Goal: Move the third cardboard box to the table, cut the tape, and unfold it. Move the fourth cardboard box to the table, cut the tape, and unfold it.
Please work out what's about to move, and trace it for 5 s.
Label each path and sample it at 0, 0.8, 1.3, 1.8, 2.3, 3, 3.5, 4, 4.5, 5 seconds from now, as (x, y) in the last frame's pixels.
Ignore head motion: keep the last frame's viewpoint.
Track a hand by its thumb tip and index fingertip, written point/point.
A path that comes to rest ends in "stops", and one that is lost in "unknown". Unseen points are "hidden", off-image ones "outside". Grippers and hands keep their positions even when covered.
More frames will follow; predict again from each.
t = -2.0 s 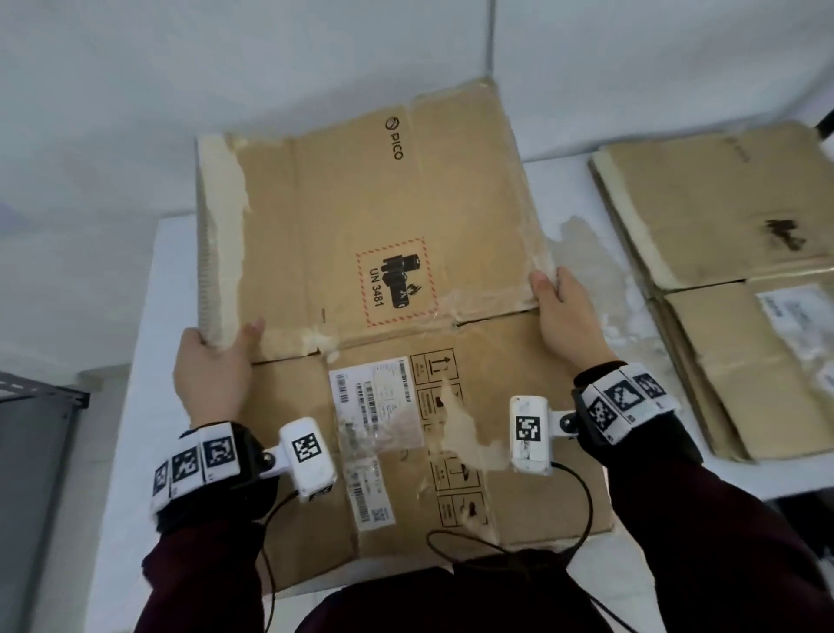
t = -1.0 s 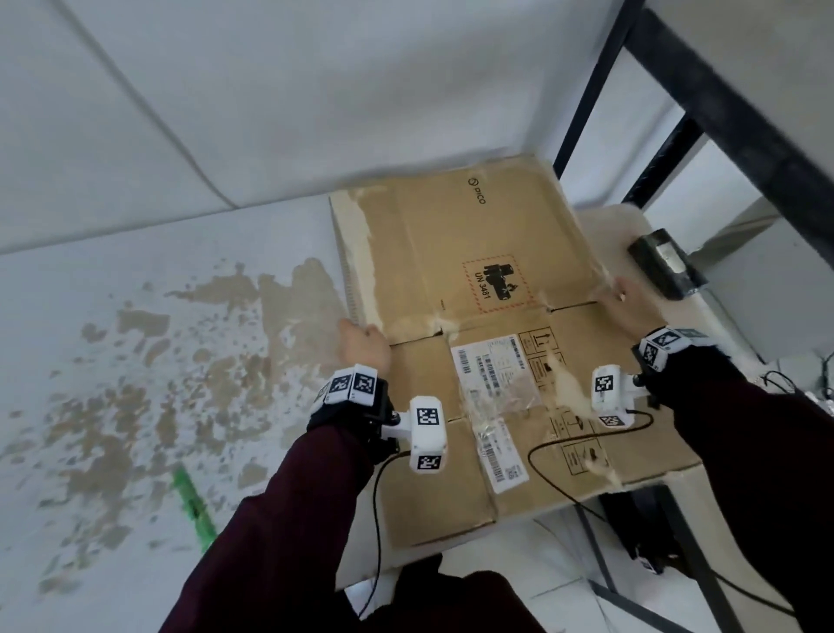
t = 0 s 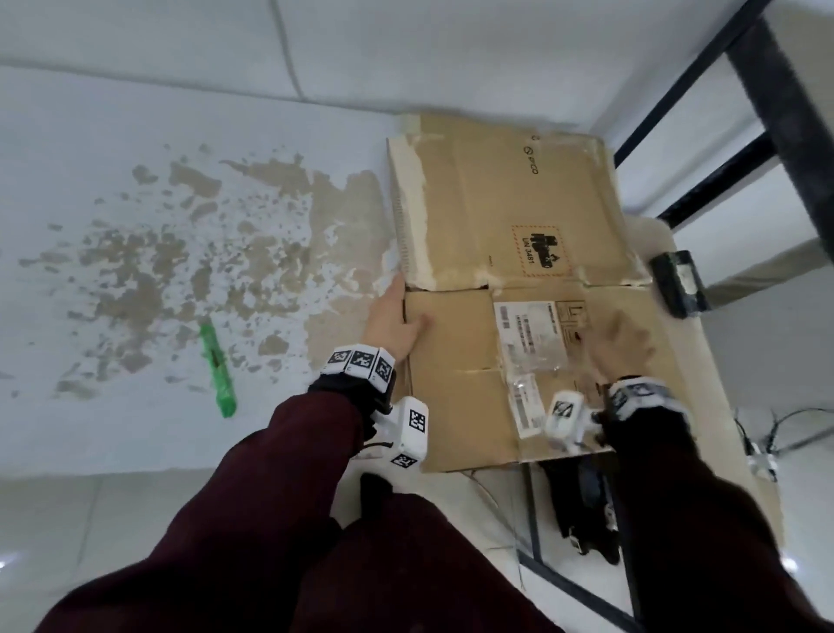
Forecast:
flattened PICO cardboard box: (528, 287) (540, 269) (396, 252) stops
left hand: (431, 312)/(408, 269) (418, 270)/(402, 252) (212, 437)/(233, 440) outside outside outside outside outside outside outside
right hand: (577, 326)/(614, 317) (612, 340)/(666, 346) (305, 396)/(296, 403) (163, 568)/(156, 579) outside outside outside (20, 322)/(52, 320) (0, 320)/(49, 344) outside

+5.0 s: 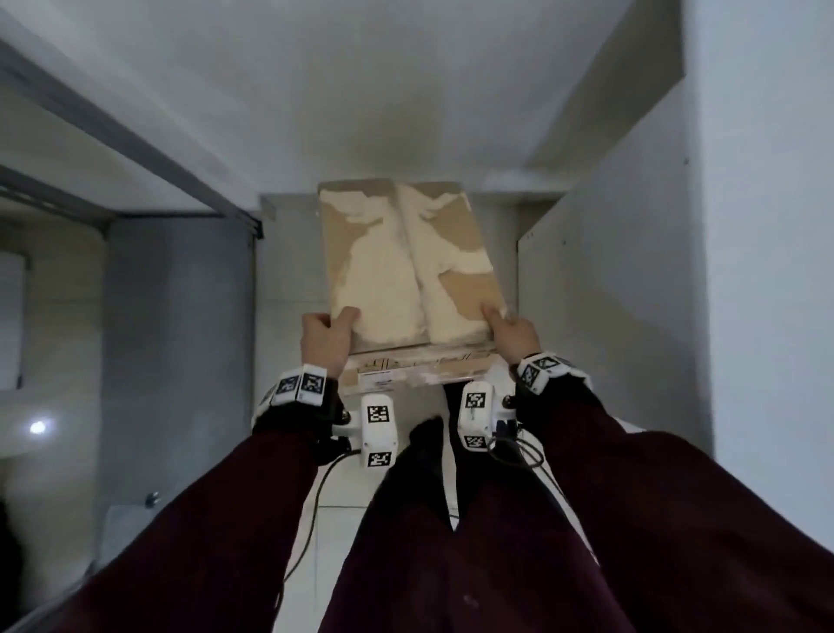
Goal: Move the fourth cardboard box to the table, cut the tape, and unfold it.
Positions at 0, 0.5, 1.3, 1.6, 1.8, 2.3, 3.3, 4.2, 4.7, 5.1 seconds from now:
cardboard box with torn surface: (410, 281) (512, 407) outside outside outside outside hidden outside outside outside
left hand: (353, 308)/(336, 318) (354, 418)/(317, 366) outside outside outside outside outside outside outside outside
right hand: (482, 300)/(491, 321) (755, 428)/(716, 436) outside outside outside outside unknown

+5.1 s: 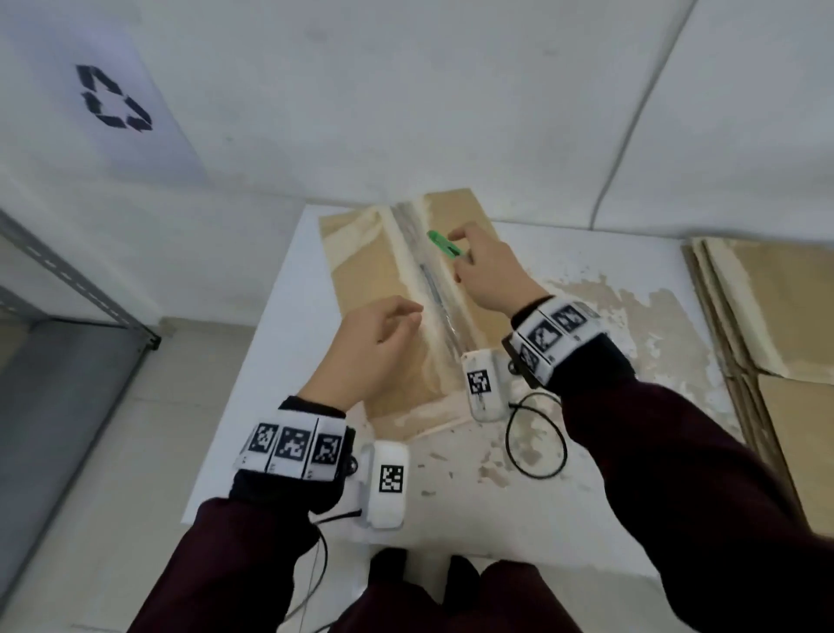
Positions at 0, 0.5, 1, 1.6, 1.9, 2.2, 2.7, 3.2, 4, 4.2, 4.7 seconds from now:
cardboard box with torn surface: (417, 307) (401, 304) (401, 308) (426, 311) (432, 313) (435, 311) (443, 310) (449, 313) (432, 310) (437, 312) (443, 315)
green utility knife: (446, 244) (399, 211) (404, 231) (462, 345) (486, 385) (489, 400) (511, 409) (507, 414) (466, 365) (495, 395) (501, 422)
left hand: (415, 312)/(423, 309) (397, 321)/(391, 278) (403, 315)/(391, 273) (401, 314)/(391, 274) (400, 312)/(393, 275) (447, 366)/(455, 350) (467, 344)/(455, 346) (466, 343)/(460, 344) (410, 322)/(413, 317) (416, 323)/(421, 317) (480, 368)/(468, 377)
right hand: (460, 256)/(449, 236) (423, 216)/(417, 210) (423, 222)/(417, 222) (481, 339)/(468, 336) (514, 385)/(489, 378) (523, 406)/(498, 394) (521, 407)/(498, 392) (524, 415)/(500, 403) (480, 343)/(462, 346) (513, 387)/(490, 384) (515, 428)/(496, 415)

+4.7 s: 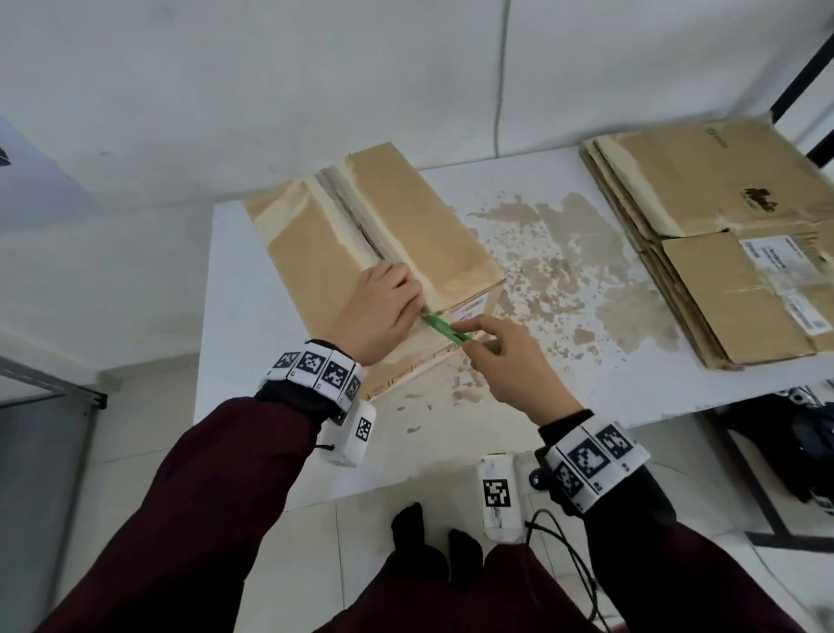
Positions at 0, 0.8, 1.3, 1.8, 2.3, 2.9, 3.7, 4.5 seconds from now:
cardboard box with torn surface: (375, 258) (378, 257) (372, 256) (367, 247) (367, 243) (372, 244) (395, 250) (435, 298)
green utility knife: (451, 332) (440, 353) (439, 331) (430, 328) (469, 310) (472, 296) (535, 295) (580, 273)
left hand: (422, 296)/(416, 310) (415, 285)/(411, 304) (412, 279)/(409, 304) (406, 256)/(404, 286) (406, 270)/(410, 248) (414, 264)/(396, 251) (420, 274)/(408, 256) (502, 299)/(490, 272)
right hand: (466, 337)/(447, 331) (465, 353)/(445, 348) (458, 338)/(439, 332) (450, 337)/(432, 331) (482, 306)/(466, 298) (482, 299)/(468, 289) (527, 300)/(518, 285) (584, 291)/(571, 295)

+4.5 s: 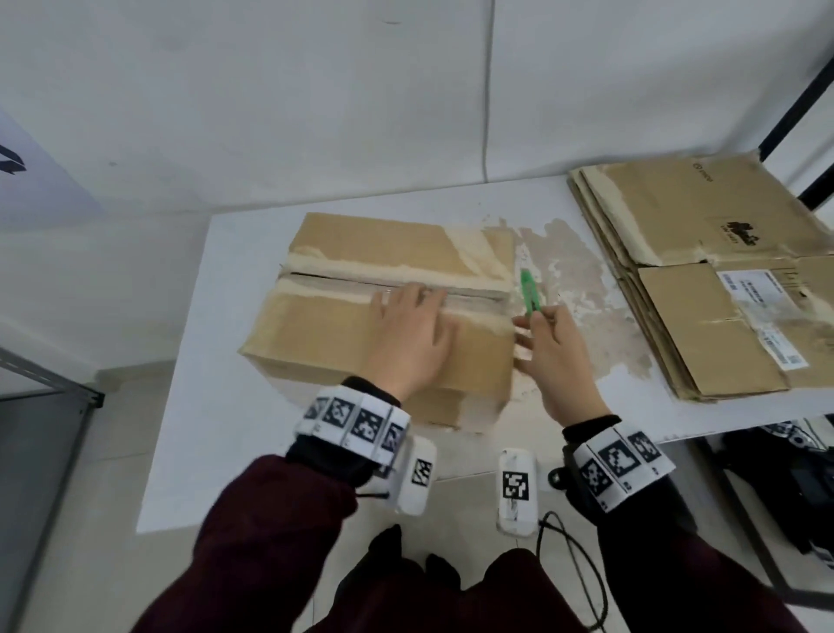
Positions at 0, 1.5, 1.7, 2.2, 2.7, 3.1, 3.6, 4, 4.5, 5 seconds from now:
cardboard box with torn surface: (391, 311) (369, 305) (385, 304) (383, 300) (376, 301) (370, 302) stops
green utility knife: (530, 292) (483, 341) (488, 347) (495, 354) (487, 355) (484, 350) (485, 358) (476, 344) (505, 345) (505, 348)
left hand: (454, 315)/(448, 288) (433, 320)/(434, 326) (440, 326)/(442, 332) (440, 318)/(440, 326) (455, 325)/(443, 328) (456, 320)/(450, 324) (456, 319)/(451, 322) (450, 302)/(448, 306) (450, 303)/(436, 315) (443, 312)/(442, 311)
right hand: (535, 310)/(522, 314) (488, 335)/(473, 333) (495, 337)/(480, 340) (504, 356)/(490, 351) (503, 359)/(489, 354) (501, 355)/(486, 351) (503, 360)/(487, 355) (492, 348)/(478, 345) (511, 347)/(494, 333) (505, 352)/(489, 336)

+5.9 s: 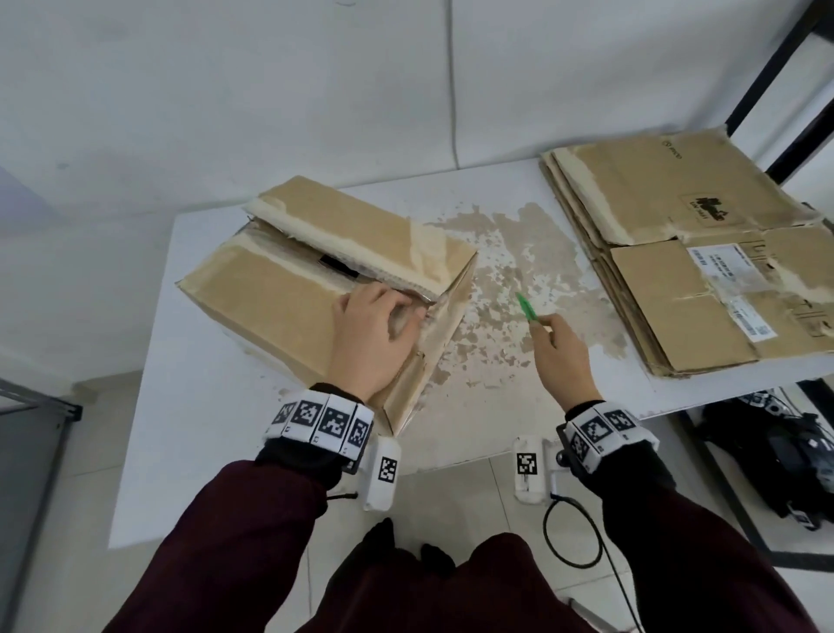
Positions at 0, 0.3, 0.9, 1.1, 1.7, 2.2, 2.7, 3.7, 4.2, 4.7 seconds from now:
cardboard box with torn surface: (336, 287) (337, 286) (356, 294) (375, 285) (350, 305) (351, 302) (359, 317) (338, 301) (360, 292) (306, 209)
green utility knife: (526, 308) (552, 344) hidden hidden hidden (556, 357) stops
left hand: (422, 304)/(411, 300) (437, 329)/(413, 308) (423, 346)/(393, 327) (379, 313)/(341, 322) (297, 376)/(274, 346) (289, 371)/(280, 343) (297, 365)/(279, 333) (287, 205)/(254, 166) (263, 208)/(281, 209) (464, 143)/(339, 122)
right hand: (537, 324)/(530, 326) (553, 360)/(561, 350) (451, 265)/(441, 234) (510, 230)/(553, 186) (458, 275)/(463, 238) (405, 234)/(401, 255) (469, 318)/(490, 260) (463, 284)/(474, 228) (464, 271)/(470, 278) (427, 224)/(441, 192)

